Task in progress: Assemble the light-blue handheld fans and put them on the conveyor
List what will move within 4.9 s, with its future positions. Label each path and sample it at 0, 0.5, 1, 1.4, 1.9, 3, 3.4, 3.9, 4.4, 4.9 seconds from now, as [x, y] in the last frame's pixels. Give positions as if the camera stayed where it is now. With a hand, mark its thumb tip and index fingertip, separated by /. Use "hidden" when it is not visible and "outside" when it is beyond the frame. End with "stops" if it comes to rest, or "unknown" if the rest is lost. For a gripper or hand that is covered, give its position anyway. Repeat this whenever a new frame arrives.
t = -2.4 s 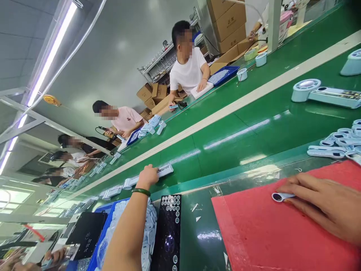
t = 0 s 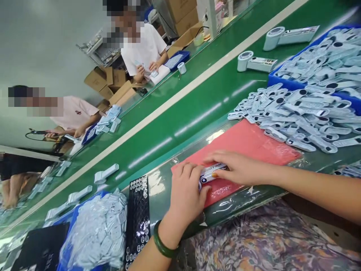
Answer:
light-blue handheld fan body: [208, 175] [157, 121] [187, 115] stops
light-blue handheld fan body: [106, 175] [106, 175] [108, 164] [113, 157] [209, 172] [205, 173] [203, 174] [211, 184] [216, 185] [212, 185]
light-blue fan handle cover: [213, 171] [162, 122] [190, 114] stops
light-blue fan handle cover: hidden hidden [222, 113] [215, 154] [222, 150] [209, 159] [208, 171] [215, 182] stops
left hand: [206, 182]/[206, 169] [156, 125]/[159, 124] [110, 166]/[115, 161] [120, 162]/[119, 161] [202, 180]/[203, 168] [206, 179]/[199, 161] [204, 174]/[207, 170] [210, 189]/[210, 181] [211, 190]/[213, 181] [212, 191]/[211, 177]
right hand: [214, 170]/[205, 163] [236, 116]/[233, 113] [222, 124]/[221, 126] [213, 154]/[211, 158] [224, 154]/[219, 148] [215, 155]/[209, 157] [211, 167]/[214, 172] [214, 185]/[207, 178] [217, 186]/[207, 177] [216, 181]/[206, 174]

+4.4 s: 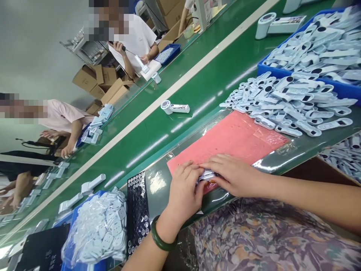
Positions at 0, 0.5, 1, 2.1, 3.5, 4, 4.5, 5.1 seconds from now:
light-blue handheld fan body: [208, 175] [204, 176] [191, 166] [189, 172] [186, 173] [189, 172] stops
light-blue fan handle cover: [209, 175] [207, 174] [200, 164] [200, 168] stops
left hand: [205, 181]/[206, 172] [206, 182]/[204, 169] [199, 169]/[191, 153] [197, 170]/[189, 156] [196, 170]/[185, 156] stops
right hand: [211, 177]/[200, 169] [209, 172]/[199, 167] [202, 162]/[199, 162] [200, 168]/[201, 169] [199, 168]/[199, 165] [199, 171]/[200, 166] [200, 170]/[201, 167] [201, 167]/[199, 170]

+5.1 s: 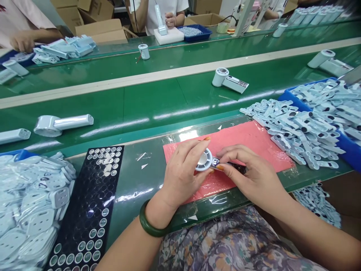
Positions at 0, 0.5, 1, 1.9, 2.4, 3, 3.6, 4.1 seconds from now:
light-blue handheld fan body: [218, 163] [216, 162] [216, 162] [216, 161] [217, 161] [229, 160] [215, 53] [232, 60]
light-blue handheld fan body: [63, 123] [63, 123] [63, 123] [63, 123] [63, 123] [63, 123] [63, 123] [121, 89]
light-blue fan handle cover: [225, 164] [223, 164] [221, 164] [221, 162] [222, 162] [231, 161] [219, 60] [237, 64]
left hand: [213, 166]/[210, 142] [212, 165]/[210, 141] [212, 164]/[209, 140] [212, 165]/[208, 139] [213, 165]/[212, 142] [211, 164]/[210, 141] [172, 80]/[175, 82] [111, 114]/[108, 109]
right hand: [222, 163]/[220, 165] [225, 161]/[220, 164] [221, 158]/[220, 160] [220, 169]/[217, 157] [216, 162]/[217, 162] [231, 150]/[220, 149] [263, 116]/[261, 118] [244, 135]/[235, 140]

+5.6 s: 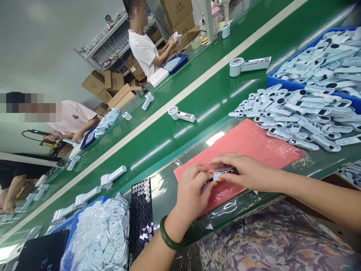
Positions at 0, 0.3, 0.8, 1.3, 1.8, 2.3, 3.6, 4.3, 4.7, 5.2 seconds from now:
light-blue handheld fan body: [215, 176] [220, 182] [188, 151] [181, 115] stops
light-blue handheld fan body: [113, 176] [113, 176] [113, 176] [113, 176] [136, 161] [205, 171] [209, 185] [207, 183] [170, 141] [162, 127]
light-blue handheld fan body: [87, 196] [87, 196] [87, 196] [87, 196] [87, 196] [87, 196] [87, 196] [87, 196] [87, 196] [123, 155]
light-blue fan handle cover: [220, 174] [223, 181] [193, 152] [185, 116] stops
light-blue fan handle cover: hidden hidden hidden hidden [226, 153] [229, 151] [212, 183] [210, 182] [174, 142] [165, 128]
left hand: [215, 182]/[215, 179] [216, 188]/[218, 180] [179, 151]/[183, 147] [136, 160]/[137, 142] [142, 164]/[141, 155] [200, 179]/[197, 164] [208, 189]/[208, 179] [209, 189]/[209, 178] [164, 142]/[169, 139] [135, 154]/[132, 147]
right hand: [219, 175]/[211, 168] [224, 182]/[213, 177] [240, 146]/[231, 141] [237, 113]/[230, 119] [227, 154]/[224, 156] [231, 153]/[227, 151] [212, 184]/[204, 176] [211, 182]/[205, 178] [226, 129]/[221, 123] [228, 115]/[222, 116]

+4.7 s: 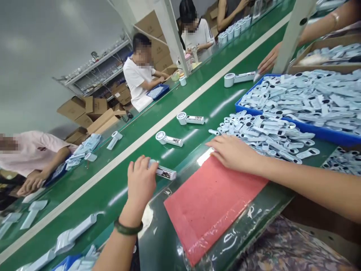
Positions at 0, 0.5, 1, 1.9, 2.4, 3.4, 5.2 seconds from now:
light-blue handheld fan body: [159, 170] [150, 157] stops
light-blue handheld fan body: [76, 230] [109, 197] [107, 203] [185, 221] [196, 223] [202, 222] [148, 159]
light-blue handheld fan body: [39, 261] [39, 261] [39, 261] [39, 261] [39, 261] [39, 261] [106, 202]
light-blue fan handle cover: [164, 172] [153, 158] stops
light-blue fan handle cover: hidden hidden [199, 185] [191, 214] [199, 218] [205, 220] [152, 159]
left hand: [153, 171]/[158, 167] [120, 188]/[117, 180] [116, 203]/[112, 199] [196, 214]/[193, 202] [199, 222]/[197, 214] [200, 226]/[200, 213] [113, 200]/[112, 194]
right hand: [212, 152]/[206, 146] [212, 138]/[207, 139] [206, 183]/[206, 186] [198, 204]/[196, 204] [202, 211]/[193, 196] [207, 216]/[197, 213] [203, 176]/[200, 169]

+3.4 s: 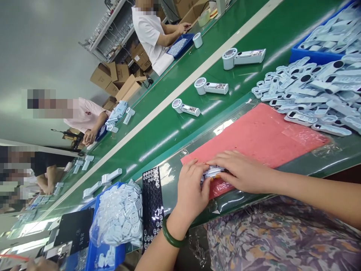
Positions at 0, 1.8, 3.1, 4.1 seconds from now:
light-blue handheld fan body: [212, 173] [165, 118] stops
light-blue handheld fan body: [111, 176] [134, 153] [212, 163] [221, 173]
light-blue fan handle cover: [215, 172] [168, 118] stops
light-blue fan handle cover: hidden [222, 136] [217, 162] [224, 171]
left hand: [209, 178]/[211, 169] [139, 152]/[138, 148] [213, 166]/[215, 162] [219, 178]/[220, 166]
right hand: [217, 171]/[208, 169] [220, 139]/[217, 133] [219, 159]/[217, 160] [227, 175]/[216, 165]

